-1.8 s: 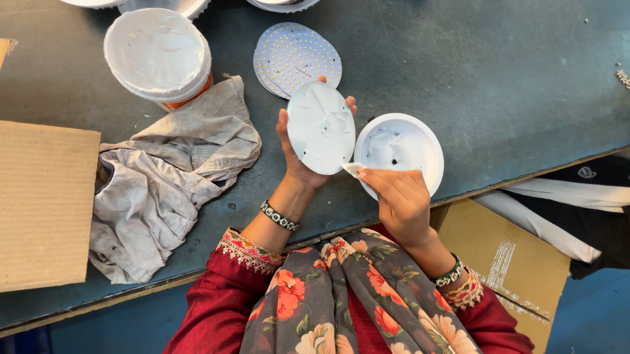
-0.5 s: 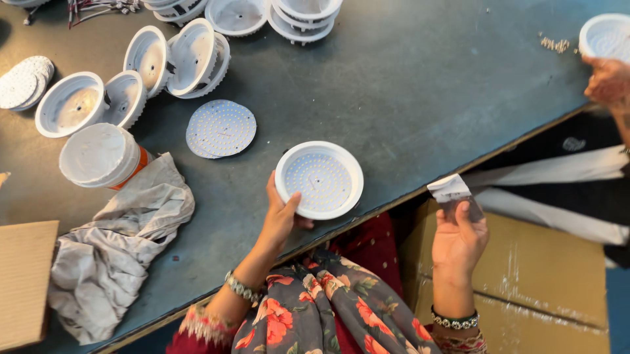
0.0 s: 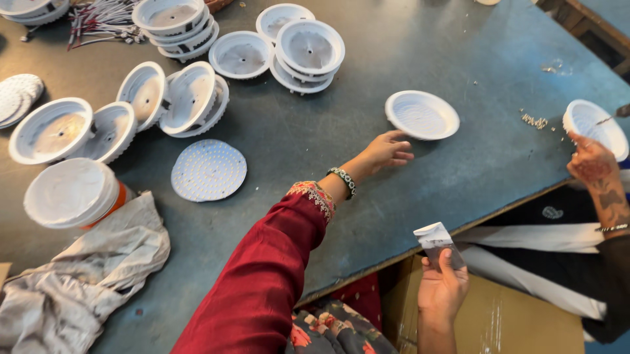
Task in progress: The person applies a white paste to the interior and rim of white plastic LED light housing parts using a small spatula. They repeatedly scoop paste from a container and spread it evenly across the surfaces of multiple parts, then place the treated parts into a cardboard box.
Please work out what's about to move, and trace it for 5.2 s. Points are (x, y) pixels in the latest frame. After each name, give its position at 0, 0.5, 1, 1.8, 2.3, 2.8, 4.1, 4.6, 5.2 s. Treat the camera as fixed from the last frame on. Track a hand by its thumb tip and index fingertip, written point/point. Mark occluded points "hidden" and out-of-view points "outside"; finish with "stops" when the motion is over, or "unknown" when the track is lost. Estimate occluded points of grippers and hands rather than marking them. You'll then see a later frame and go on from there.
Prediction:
small flat spatula: (439, 247) (421, 206) (419, 203) (378, 208) (386, 210) (43, 200) hidden (75, 165) (103, 151)
white round light housing: (310, 47) (319, 43) (307, 89) (287, 189) (213, 217) (190, 307) (160, 300) (164, 303) (163, 305)
white round light housing: (306, 71) (306, 71) (309, 109) (303, 201) (295, 188) stops
white round light housing: (302, 84) (302, 84) (307, 121) (300, 214) (276, 200) (248, 184) stops
left hand: (410, 142)/(409, 132) (319, 82)/(326, 66) (313, 123)/(317, 115) (276, 172)/(256, 158) (214, 188)/(212, 180) (231, 255)/(241, 241) (223, 256)/(238, 243) stops
right hand: (449, 252)/(448, 245) (431, 207)/(430, 202) (431, 206)/(429, 200) (388, 214)/(384, 206) (397, 213)/(393, 209) (70, 190)/(44, 200) (78, 176)/(82, 180) (90, 163)/(74, 160) (113, 153)/(101, 146)

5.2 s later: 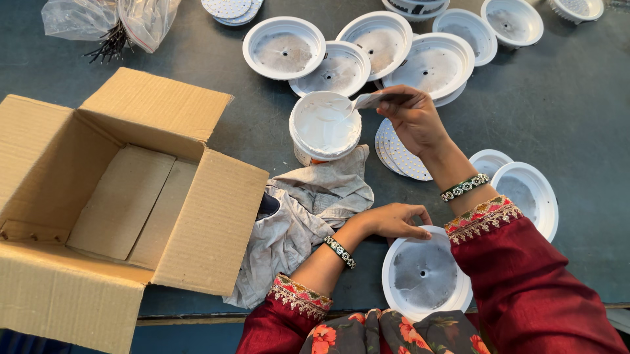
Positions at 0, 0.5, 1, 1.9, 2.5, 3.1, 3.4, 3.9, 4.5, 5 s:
small flat spatula: (378, 99) (343, 144) (372, 107) (446, 240) (423, 224) (413, 250) (423, 224) (424, 230) (432, 214) (433, 214)
white round light housing: (426, 273) (426, 273) (421, 274) (427, 243) (425, 242) stops
left hand: (429, 238)/(427, 227) (429, 237)/(425, 225) (423, 234)/(421, 231) (413, 202)/(422, 203) (409, 201)/(421, 201) (409, 200)/(420, 198) (408, 200)/(421, 198) (407, 201)/(420, 198) stops
right hand: (385, 105)/(383, 95) (356, 145)/(348, 140) (384, 109)/(378, 99) (452, 245)/(446, 234) (430, 228)/(425, 220) (436, 266)/(417, 252) (440, 235)/(429, 225) (447, 242)/(433, 231) (443, 226)/(437, 214) (448, 225)/(439, 214)

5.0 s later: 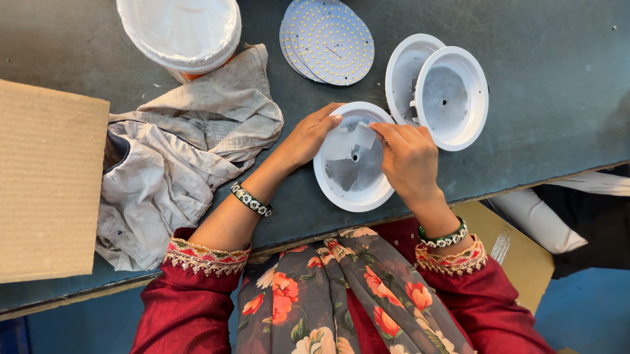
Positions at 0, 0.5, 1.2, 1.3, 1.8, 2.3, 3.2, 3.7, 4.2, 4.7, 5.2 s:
small flat spatula: (367, 126) (365, 178) (373, 173) (375, 180) (407, 159) (379, 159) (363, 139) (371, 155) (372, 160) (360, 127) (375, 144)
white round light housing: (357, 156) (359, 155) (358, 156) (360, 157) (351, 161) (348, 161) (352, 157) (352, 156) (352, 157) (354, 143) (355, 144)
left hand: (336, 117)/(353, 110) (336, 116)/(352, 110) (335, 117)/(349, 110) (333, 118)/(347, 111) (296, 150)/(285, 125) (334, 121)/(334, 113) (338, 117)/(337, 107) (337, 115)/(336, 107) (337, 117)/(337, 106) (328, 105)/(328, 95) (325, 105)/(326, 97)
right hand: (384, 137)/(373, 125) (390, 187)/(375, 177) (394, 182)/(381, 172) (399, 189)/(387, 179) (408, 161)/(404, 149) (400, 172)/(387, 162) (390, 150)/(370, 139) (383, 166)/(370, 155) (391, 171)/(375, 160) (385, 135)/(365, 127) (395, 146)/(379, 142)

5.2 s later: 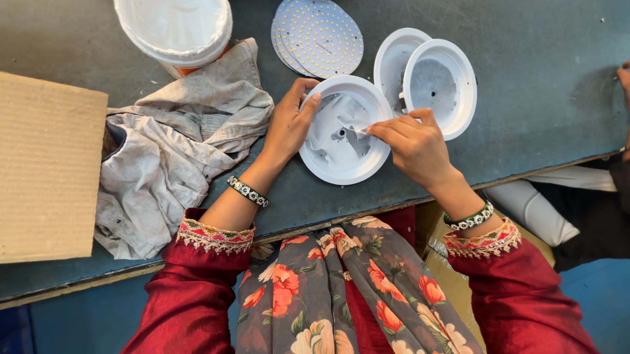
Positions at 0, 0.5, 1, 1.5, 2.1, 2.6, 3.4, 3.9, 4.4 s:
small flat spatula: (365, 131) (353, 157) (359, 148) (399, 150) (408, 158) (400, 150) (416, 149) (330, 118) (351, 138)
round LED board: (323, 37) (323, 37) (323, 37) (323, 37) (323, 37) (319, 23) (319, 58) (321, 97) (298, 81)
white round light housing: (345, 130) (343, 127) (345, 129) (370, 154) stops
white round light housing: (439, 89) (439, 89) (439, 89) (439, 89) (470, 75) (489, 81) stops
white round light housing: (404, 73) (404, 73) (404, 73) (404, 73) (437, 54) (456, 65) stops
left hand: (317, 94)/(317, 87) (312, 95)/(313, 89) (313, 95)/(314, 89) (331, 119)/(328, 111) (408, 63)/(407, 59) (347, 59)/outside (254, 26)/(310, 7) (273, 90)/(296, 29) (253, 77)/(270, 13)
right hand: (385, 132)/(369, 128) (371, 170)/(355, 157) (374, 160)/(361, 149) (402, 152)/(402, 141) (413, 162)/(410, 150) (408, 153)/(404, 143) (423, 154)/(422, 141) (339, 150)/(336, 130) (367, 162)/(363, 146)

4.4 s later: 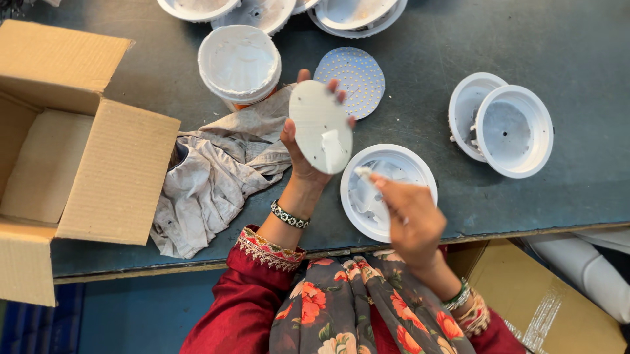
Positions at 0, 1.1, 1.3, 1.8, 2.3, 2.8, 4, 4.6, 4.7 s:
small flat spatula: (366, 174) (354, 179) (359, 183) (351, 171) (369, 160) (353, 193) (393, 153) (350, 146) (358, 143)
round LED board: (321, 127) (333, 138) (334, 139) (332, 140) (339, 146) (332, 144) (339, 147) (333, 145) (325, 140)
left hand: (287, 123)/(306, 75) (310, 137)/(323, 86) (312, 138)/(326, 86) (320, 140)/(323, 92) (303, 131)/(341, 94) (307, 137)/(329, 89) (302, 136)/(351, 89) (310, 139)/(353, 90) (304, 135)/(348, 87)
right hand: (382, 196)/(376, 181) (380, 195)/(368, 182) (382, 195)/(373, 183) (375, 185)/(364, 172) (388, 173)/(384, 162) (380, 201)/(369, 191) (409, 169)/(405, 155) (366, 167)/(355, 153) (385, 161)/(371, 145)

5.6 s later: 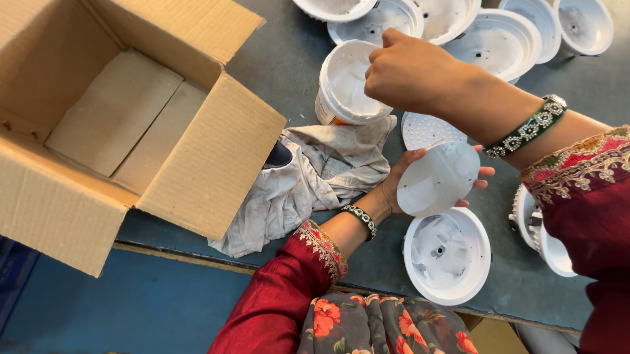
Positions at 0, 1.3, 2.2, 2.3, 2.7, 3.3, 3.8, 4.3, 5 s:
round LED board: (438, 178) (427, 178) (466, 192) (467, 192) (464, 196) (458, 193) (453, 192) (456, 191) (468, 198)
left hand: (418, 146)/(476, 152) (417, 160)/(451, 136) (464, 227)/(479, 151) (464, 230)/(479, 152) (465, 231)/(477, 151) (459, 219)/(466, 145) (455, 207)/(460, 142) (455, 203)/(468, 143) (468, 236)/(479, 153)
right hand: (396, 89)/(396, 91) (487, 198)/(489, 186) (488, 192)/(488, 179) (488, 192)/(486, 180) (485, 195)/(483, 181) (480, 201)/(489, 185) (462, 212)/(476, 199) (486, 198)/(484, 185) (483, 192)/(482, 177)

